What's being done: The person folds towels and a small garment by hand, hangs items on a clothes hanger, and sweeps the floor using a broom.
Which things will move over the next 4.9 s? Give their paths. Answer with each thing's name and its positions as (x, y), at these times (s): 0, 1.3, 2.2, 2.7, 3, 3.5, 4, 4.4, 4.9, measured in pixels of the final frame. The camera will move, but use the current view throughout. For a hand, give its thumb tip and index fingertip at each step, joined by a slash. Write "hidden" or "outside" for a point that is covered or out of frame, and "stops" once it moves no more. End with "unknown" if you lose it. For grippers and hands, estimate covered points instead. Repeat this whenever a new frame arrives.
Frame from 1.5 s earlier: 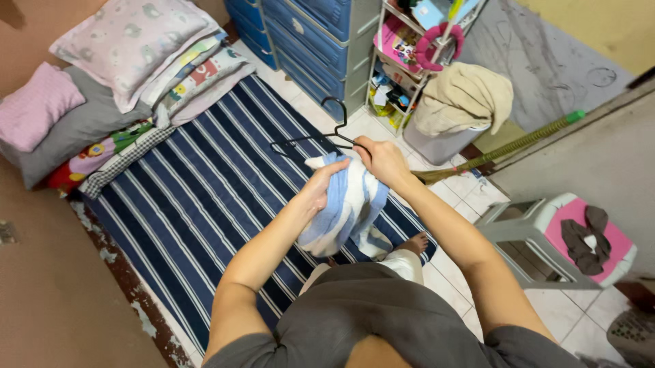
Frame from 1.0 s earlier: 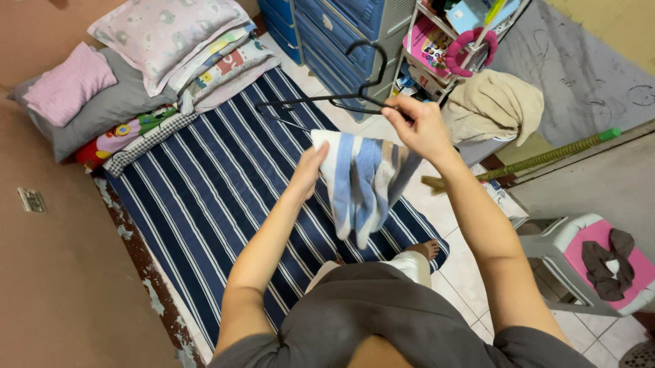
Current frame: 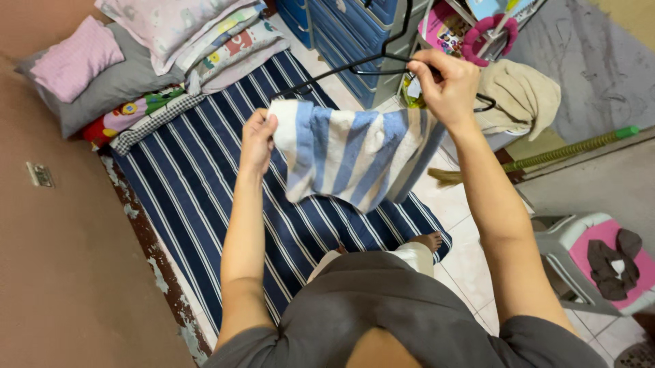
black clothes hanger: (383, 56) (375, 29) (343, 60) (345, 61) (378, 54) (334, 30) (354, 61) (328, 56) (365, 67)
blue and white striped towel: (353, 153) (362, 153) (338, 168) (344, 170) (342, 149) (349, 125) (341, 151) (341, 163) (361, 152)
left hand: (276, 111)/(277, 118) (334, 113)/(332, 117) (330, 134)/(333, 143) (329, 141)/(333, 144) (312, 118)/(312, 118) (267, 88)/(268, 78) (286, 104)/(289, 94) (285, 97)/(289, 95) (293, 96)/(296, 92)
right hand: (413, 60)/(417, 61) (387, 117)/(408, 111) (352, 161)/(349, 158) (365, 141)/(375, 119) (386, 105)/(407, 82) (435, 75)/(446, 74) (397, 122)/(386, 123) (392, 139)/(380, 122) (457, 101)/(455, 110)

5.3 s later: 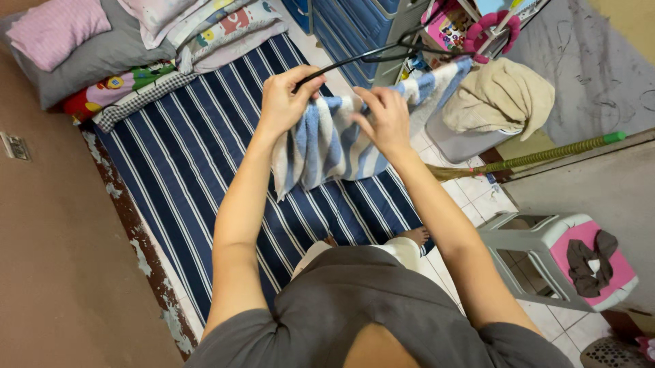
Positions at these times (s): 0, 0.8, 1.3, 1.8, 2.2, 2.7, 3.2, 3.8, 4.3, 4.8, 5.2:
black clothes hanger: (397, 45) (485, 59) outside outside outside hidden hidden hidden hidden hidden hidden
blue and white striped towel: (343, 135) (426, 174) (540, 258) outside outside outside hidden hidden hidden outside outside
left hand: (319, 79)/(320, 75) (449, 151)/(456, 142) (509, 176)/(511, 176) outside outside outside unknown
right hand: (356, 118)/(366, 99) (479, 109)/(481, 116) outside outside outside outside outside unknown

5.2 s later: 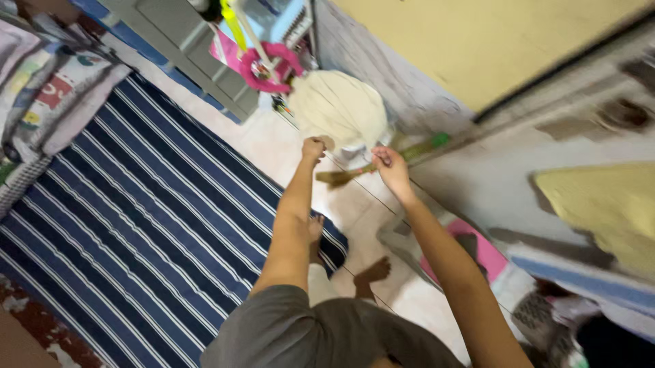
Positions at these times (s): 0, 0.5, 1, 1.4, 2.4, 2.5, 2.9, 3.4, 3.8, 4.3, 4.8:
beige towel: (340, 110) (355, 110) (365, 87) (415, 77) outside outside outside outside outside outside outside
left hand: (323, 142)/(326, 139) (330, 109)/(329, 116) (368, 87)/(368, 89) (397, 85)/(424, 74) outside outside outside outside outside outside outside
right hand: (374, 158)/(373, 152) (372, 161)/(376, 153) (376, 173)/(376, 167) (385, 171)/(425, 148) outside outside outside outside outside outside outside

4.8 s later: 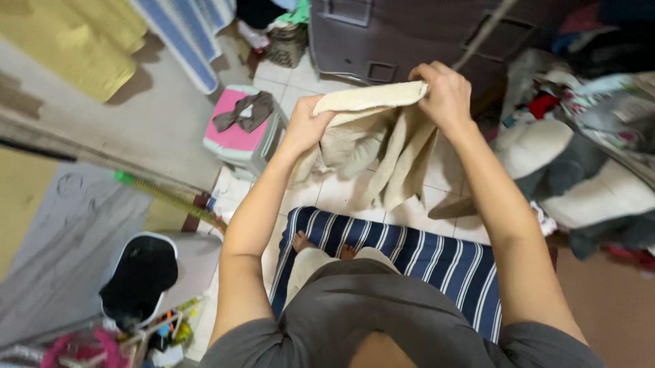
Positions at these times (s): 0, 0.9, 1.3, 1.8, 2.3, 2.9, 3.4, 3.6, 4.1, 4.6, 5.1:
beige towel: (370, 138) (180, 160) (69, 107) outside outside outside outside stops
black cap: (140, 279) (140, 279) (140, 279) (140, 279) (140, 279) (140, 279) (140, 279) (140, 279) (140, 279) (111, 361) (130, 261)
left hand: (339, 108)/(346, 101) outside outside unknown
right hand: (417, 89)/(415, 82) (147, 21)/(131, 12) outside unknown

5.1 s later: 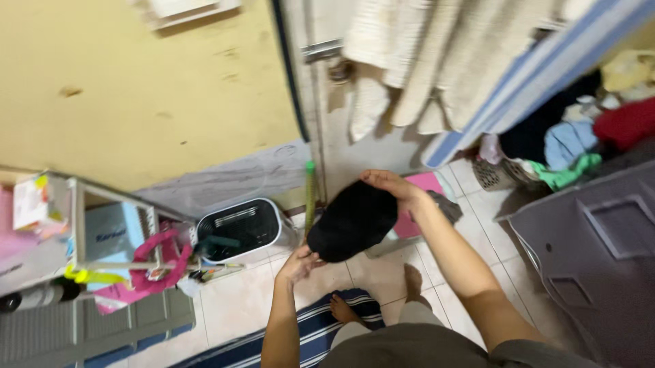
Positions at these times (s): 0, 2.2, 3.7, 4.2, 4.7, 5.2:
dark gray fabric bow scrunchie: (446, 208) hidden (429, 214) (449, 224) (474, 233) (555, 299)
gray stool with pink top: (414, 210) (414, 210) (414, 210) (414, 210) (424, 217) (528, 254)
right hand: (371, 180)/(360, 185) outside (467, 234)/(464, 233) (448, 218)/(452, 213) (469, 225)/(468, 219) (563, 281)/(561, 287)

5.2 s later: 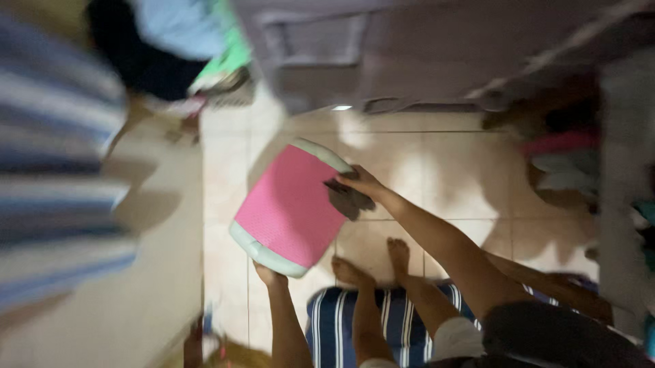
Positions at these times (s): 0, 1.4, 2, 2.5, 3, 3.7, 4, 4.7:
dark gray fabric bow scrunchie: (350, 197) (356, 219) outside outside outside outside outside hidden
gray stool with pink top: (293, 208) (523, 148) hidden hidden hidden hidden hidden hidden
left hand: (256, 243)/(261, 232) (374, 225)/(337, 203) outside outside outside outside outside outside
right hand: (338, 178)/(349, 167) (337, 191)/(329, 201) outside outside outside outside outside outside

